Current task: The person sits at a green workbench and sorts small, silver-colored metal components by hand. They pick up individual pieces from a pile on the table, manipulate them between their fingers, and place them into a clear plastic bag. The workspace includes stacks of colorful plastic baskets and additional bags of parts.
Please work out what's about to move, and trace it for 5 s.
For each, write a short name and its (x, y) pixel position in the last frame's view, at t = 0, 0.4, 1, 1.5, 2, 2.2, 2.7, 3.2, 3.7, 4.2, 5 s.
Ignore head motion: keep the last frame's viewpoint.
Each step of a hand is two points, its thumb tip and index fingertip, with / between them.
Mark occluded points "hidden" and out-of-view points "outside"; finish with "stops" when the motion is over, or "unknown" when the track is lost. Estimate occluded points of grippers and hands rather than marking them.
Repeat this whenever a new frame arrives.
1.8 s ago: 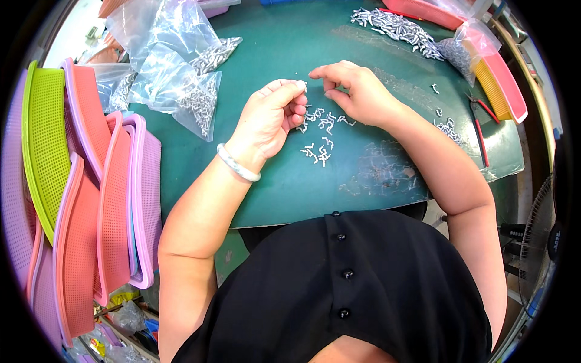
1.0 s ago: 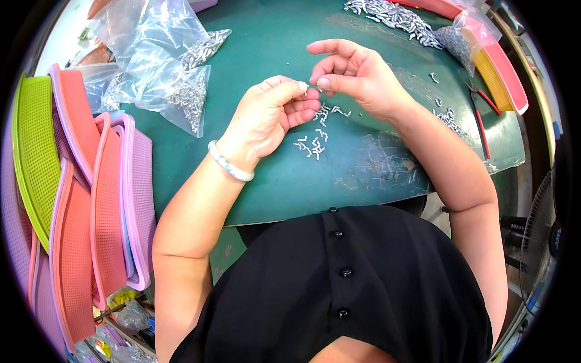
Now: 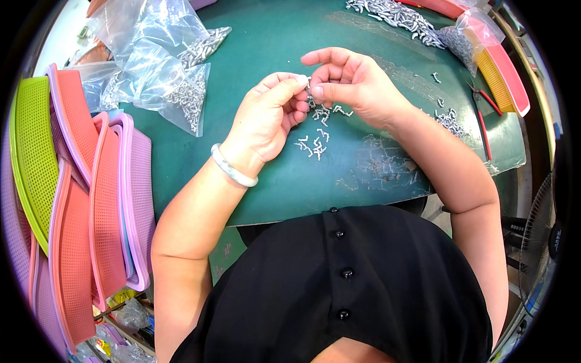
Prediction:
small bent metal piece: (310, 88) (314, 82) (312, 77) (310, 82) (308, 86) (308, 88) (307, 91) (308, 91) (321, 89) (319, 86) hidden
right hand: (317, 89)/(304, 64) (314, 86)/(305, 61) (311, 85)/(306, 57) (317, 96)/(306, 62) (316, 92)/(307, 59) (314, 89)/(306, 60) (312, 90)/(303, 63) (313, 88)/(305, 63) (322, 79)/(315, 45) (323, 80)/(318, 35) (323, 83)/(314, 46)

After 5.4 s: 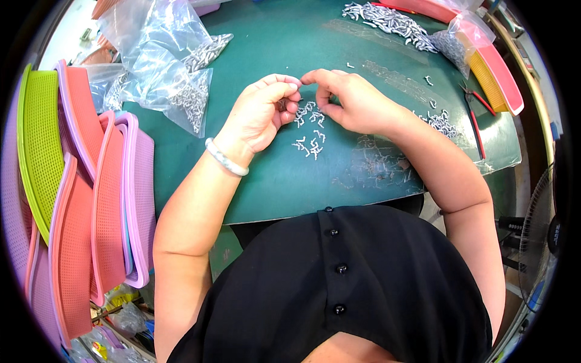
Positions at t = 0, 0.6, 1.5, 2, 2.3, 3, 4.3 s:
bunch of small bent metal pieces: (281, 105) (285, 109) (289, 114) (288, 114) (289, 114) (289, 112) (295, 112)
small bent metal piece: hidden hidden (309, 98) (308, 96) (307, 96) (297, 92) hidden
left hand: (293, 84)/(297, 84) (300, 92)/(302, 92) (304, 95)/(310, 103) (303, 94)/(309, 100) (303, 93)/(309, 99) (293, 90)/(300, 95) (307, 89)/(312, 88)
right hand: (328, 106)/(307, 81) (328, 100)/(307, 79) (329, 104)/(306, 74) (330, 100)/(308, 80) (332, 103)/(307, 82) (326, 104)/(304, 80) (322, 82)/(313, 43)

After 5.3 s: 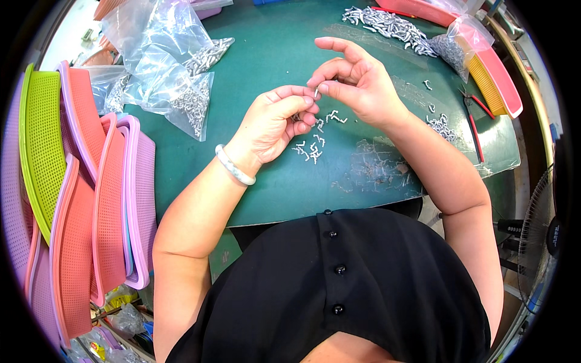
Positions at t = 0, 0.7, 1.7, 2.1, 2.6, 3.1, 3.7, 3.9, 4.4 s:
small bent metal piece: hidden hidden (328, 117) (328, 117) (327, 117) (320, 108) (315, 108) (312, 113) hidden
left hand: (308, 99)/(315, 95) (299, 91)/(299, 95) (307, 99)/(313, 108) (308, 99)/(317, 110) (301, 97)/(304, 99) (311, 102)/(318, 112) (310, 103)/(316, 111) stops
right hand: (323, 87)/(317, 45) (335, 103)/(312, 82) (332, 100)/(306, 66) (330, 99)/(306, 65) (336, 108)/(309, 84) (330, 102)/(303, 72) (335, 108)/(309, 84) (339, 102)/(313, 76) (341, 102)/(316, 79)

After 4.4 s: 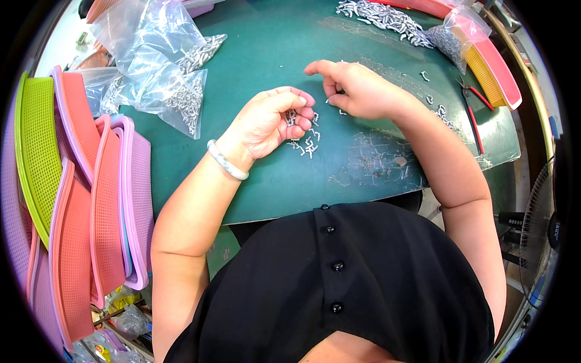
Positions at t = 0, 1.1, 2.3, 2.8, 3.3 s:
small bent metal piece: (328, 102) (315, 97) hidden hidden hidden
right hand: (336, 95)/(310, 72) (319, 94)/(297, 65) (383, 78)/(363, 62) (384, 102)/(369, 87) (343, 106)/(324, 91)

